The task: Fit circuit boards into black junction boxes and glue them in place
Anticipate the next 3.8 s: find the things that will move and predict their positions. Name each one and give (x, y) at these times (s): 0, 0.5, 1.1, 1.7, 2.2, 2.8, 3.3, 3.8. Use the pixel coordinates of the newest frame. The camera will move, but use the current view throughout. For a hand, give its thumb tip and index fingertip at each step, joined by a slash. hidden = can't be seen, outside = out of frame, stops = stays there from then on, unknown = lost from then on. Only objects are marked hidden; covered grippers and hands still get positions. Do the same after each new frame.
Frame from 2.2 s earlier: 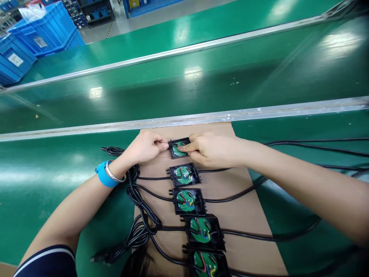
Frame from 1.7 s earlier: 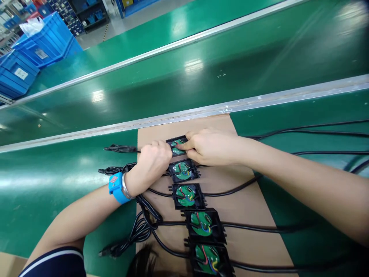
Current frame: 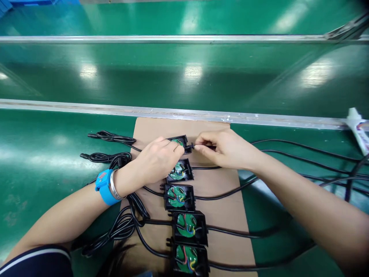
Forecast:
black junction box with wired circuit board: (179, 144) (180, 146) (180, 145) (180, 144) (177, 148) (169, 148) (170, 154) (175, 153)
left hand: (175, 155)/(175, 157) (173, 155)/(179, 154) (166, 157)/(184, 147) (165, 156)/(185, 148) (162, 148)/(172, 139) (158, 148)/(157, 150) (159, 162)/(156, 156) (124, 241)/(146, 202)
right hand: (197, 148)/(200, 151) (197, 145)/(200, 153) (191, 144)/(191, 148) (193, 142)/(185, 145) (194, 143)/(185, 141) (171, 155)/(171, 150) (176, 172)/(169, 156) (222, 247)/(218, 234)

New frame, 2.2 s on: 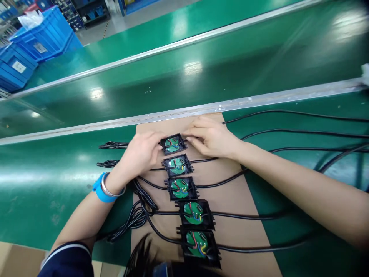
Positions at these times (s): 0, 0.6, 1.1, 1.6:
black junction box with wired circuit board: (173, 144) (167, 146) (167, 150) (171, 148)
left hand: (160, 146)/(168, 138) (159, 148)/(159, 149) (160, 159)/(158, 155) (141, 229)/(154, 194)
right hand: (188, 137)/(182, 137) (169, 151)/(171, 147) (174, 165)/(169, 153) (231, 230)/(228, 220)

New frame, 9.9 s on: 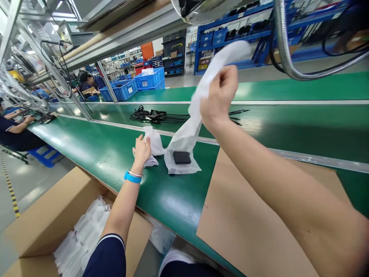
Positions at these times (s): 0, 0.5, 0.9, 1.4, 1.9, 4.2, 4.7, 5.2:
white wrapping sheet: (195, 115) (166, 126) (174, 132) (184, 140) (188, 141) hidden hidden hidden
white wrapping sheet: (152, 145) (141, 153) (146, 157) (148, 156) (146, 153) hidden hidden hidden
left hand: (149, 136)/(151, 136) (163, 153)/(159, 147) (157, 154)/(154, 144) (133, 140)/(134, 138) (131, 136)/(131, 136) unknown
right hand: (199, 77)/(195, 83) (159, 102)/(166, 103) unknown

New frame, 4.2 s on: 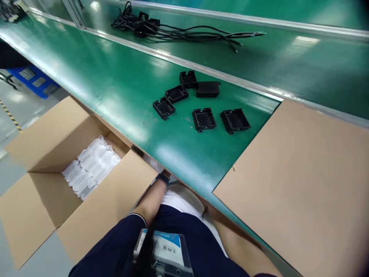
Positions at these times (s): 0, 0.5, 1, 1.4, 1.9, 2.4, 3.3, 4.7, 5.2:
empty black junction box: (164, 108) (164, 108) (164, 108) (159, 106) (169, 115) (160, 94) (285, 89) hidden hidden
empty black junction box: (176, 94) (176, 94) (176, 94) (172, 92) (172, 98) (177, 89) (307, 69) hidden hidden
empty black junction box: (208, 89) (208, 89) (208, 89) (208, 89) (207, 74) (230, 98) (332, 137) hidden hidden
empty black junction box: (235, 120) (235, 120) (235, 120) (203, 113) (211, 116) (210, 114) (343, 169) hidden hidden
empty black junction box: (204, 119) (204, 119) (204, 119) (196, 121) (201, 124) (201, 124) outside hidden hidden

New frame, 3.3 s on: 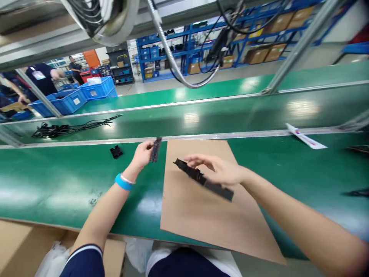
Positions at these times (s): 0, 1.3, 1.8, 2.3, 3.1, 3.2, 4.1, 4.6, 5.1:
empty black junction box: (154, 155) hidden hidden (202, 156) stops
empty black junction box: (157, 145) hidden hidden (199, 146) stops
empty black junction box: (183, 165) hidden hidden hidden hidden hidden hidden hidden (192, 174)
empty black junction box: (198, 177) hidden hidden hidden (212, 185) stops
empty black junction box: (221, 191) hidden hidden hidden (222, 203) stops
pair of green circuit boards with black cables: hidden outside hidden outside (301, 140) (307, 146) (268, 126) (219, 156) (199, 168)
bunch of three green circuit boards with black cables: hidden outside hidden (367, 155) (270, 156) stops
right hand: (200, 187)/(187, 166) outside unknown

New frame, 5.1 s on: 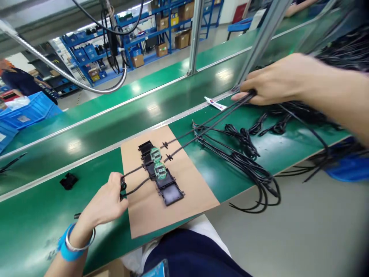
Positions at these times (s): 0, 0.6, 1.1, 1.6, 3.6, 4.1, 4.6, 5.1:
pair of green circuit boards with black cables: (158, 163) (151, 149) (151, 152) (149, 148) stops
bunch of three green circuit boards with black cables: (197, 132) (197, 132) (208, 141) (241, 129) (259, 92) (279, 66) (171, 181) (173, 182)
left hand: (121, 195)/(122, 183) (146, 163)/(140, 149) (195, 133)/(193, 130) (248, 117)/(254, 112) (268, 48)/(279, 52) (219, 162)/(199, 144) (147, 209)/(144, 201) (145, 189)/(144, 196)

